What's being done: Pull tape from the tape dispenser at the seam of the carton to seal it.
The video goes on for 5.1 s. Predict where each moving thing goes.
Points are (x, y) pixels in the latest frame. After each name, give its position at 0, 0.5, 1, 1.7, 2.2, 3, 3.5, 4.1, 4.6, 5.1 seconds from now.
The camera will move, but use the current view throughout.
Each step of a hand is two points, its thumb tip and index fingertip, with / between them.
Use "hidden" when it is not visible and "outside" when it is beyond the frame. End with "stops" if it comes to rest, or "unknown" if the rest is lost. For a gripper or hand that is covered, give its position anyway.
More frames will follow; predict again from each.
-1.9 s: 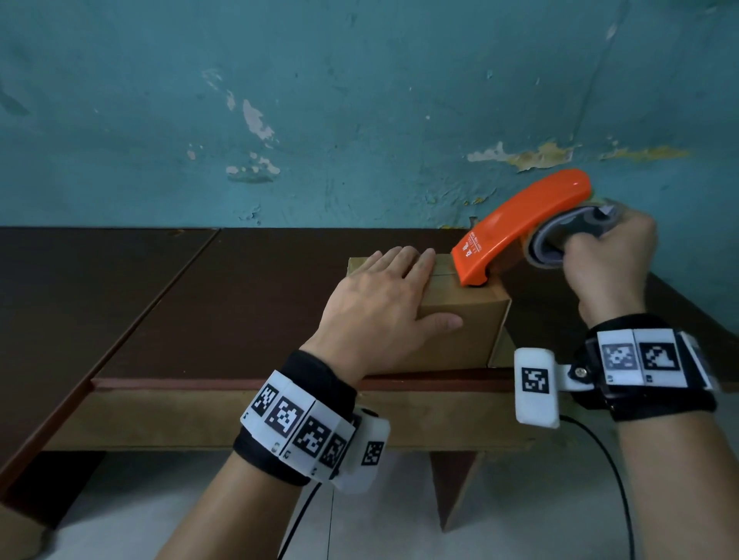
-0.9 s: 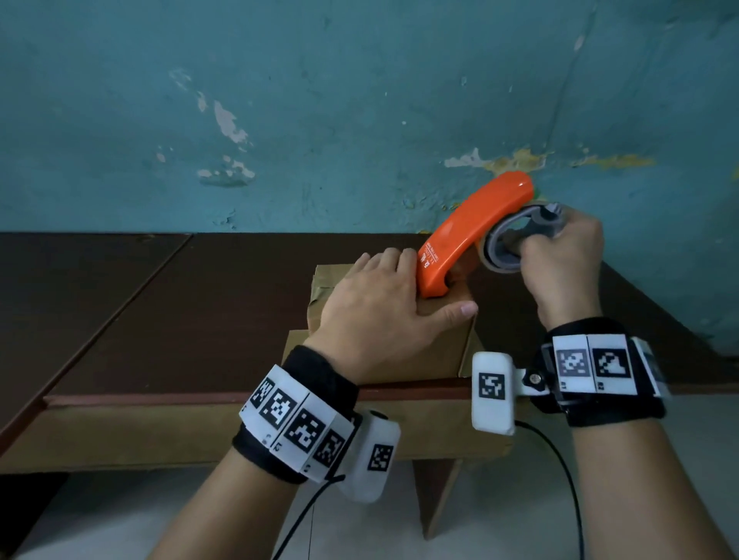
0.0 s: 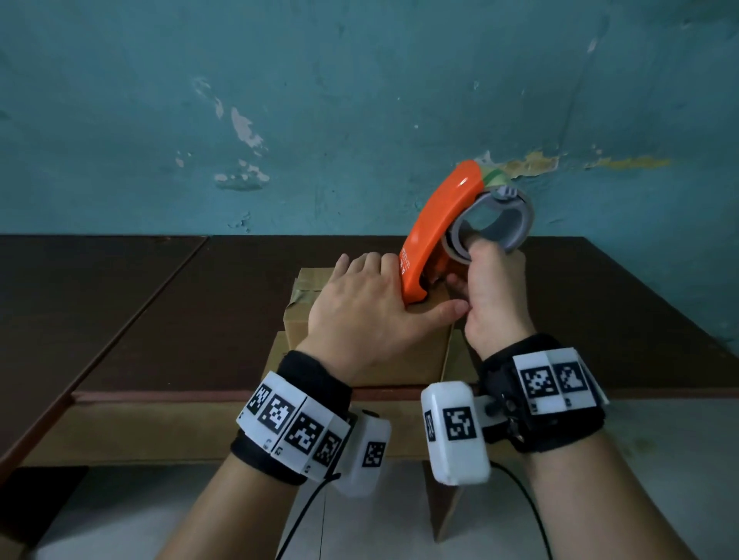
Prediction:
orange tape dispenser with tape roll: (464, 225) (482, 227) (504, 232) (502, 228) (497, 225) (543, 228) (525, 247) (526, 264) (525, 295) (528, 289)
left hand: (460, 303)/(396, 289) (461, 311)/(396, 290) (459, 313)/(393, 282) (458, 307)/(419, 245) (473, 311)/(418, 252) (463, 308)/(420, 259) (469, 312)/(423, 257) (473, 325)/(432, 246) (467, 319)/(419, 254) (465, 317)/(421, 252)
right hand: (463, 230)/(457, 228) (488, 239)/(485, 227) (515, 244)/(516, 221) (509, 237)/(508, 242) (493, 243)/(492, 250) (554, 259)/(563, 256) (541, 273)/(541, 257) (513, 287)/(517, 288) (512, 320)/(517, 316) (528, 319)/(524, 309)

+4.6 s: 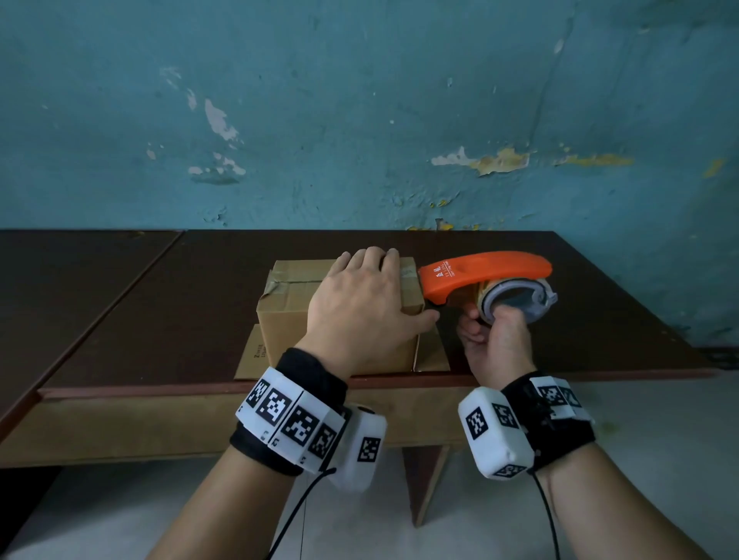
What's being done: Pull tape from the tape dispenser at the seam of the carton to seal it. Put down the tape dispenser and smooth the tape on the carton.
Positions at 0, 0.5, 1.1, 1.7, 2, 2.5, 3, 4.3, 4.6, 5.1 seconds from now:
orange tape dispenser with tape roll: (491, 285) (494, 280) (498, 281) (482, 293) (481, 289) (537, 273) (517, 279) (512, 287) stops
right hand: (481, 310)/(485, 305) (496, 309)/(492, 299) (512, 309)/(507, 295) (497, 312)/(496, 287) (495, 304)/(496, 294) (544, 295)/(538, 294) (530, 291)/(548, 299) (427, 277)/(431, 279) (423, 290)/(424, 286) (420, 292)/(419, 292)

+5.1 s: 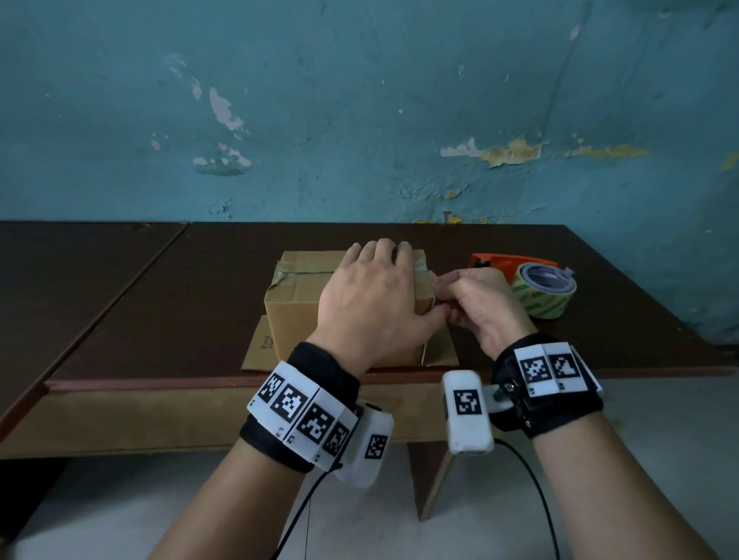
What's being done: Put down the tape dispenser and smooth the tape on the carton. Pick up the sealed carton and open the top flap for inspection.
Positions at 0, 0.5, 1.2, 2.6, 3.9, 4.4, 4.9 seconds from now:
brown cardboard carton: (350, 308) (349, 308) (348, 309) (334, 270) (390, 287) stops
left hand: (445, 303)/(399, 250) (441, 302)/(399, 251) (439, 322)/(402, 242) (421, 315)/(393, 202) (297, 237)/(351, 243) (277, 235)/(335, 241) (274, 223)/(330, 233)
right hand: (430, 286)/(429, 286) (431, 302)/(423, 311) (420, 304)/(421, 306) (481, 245)/(446, 261) (466, 222)/(446, 221) (486, 213)/(459, 218) (492, 215)/(455, 217)

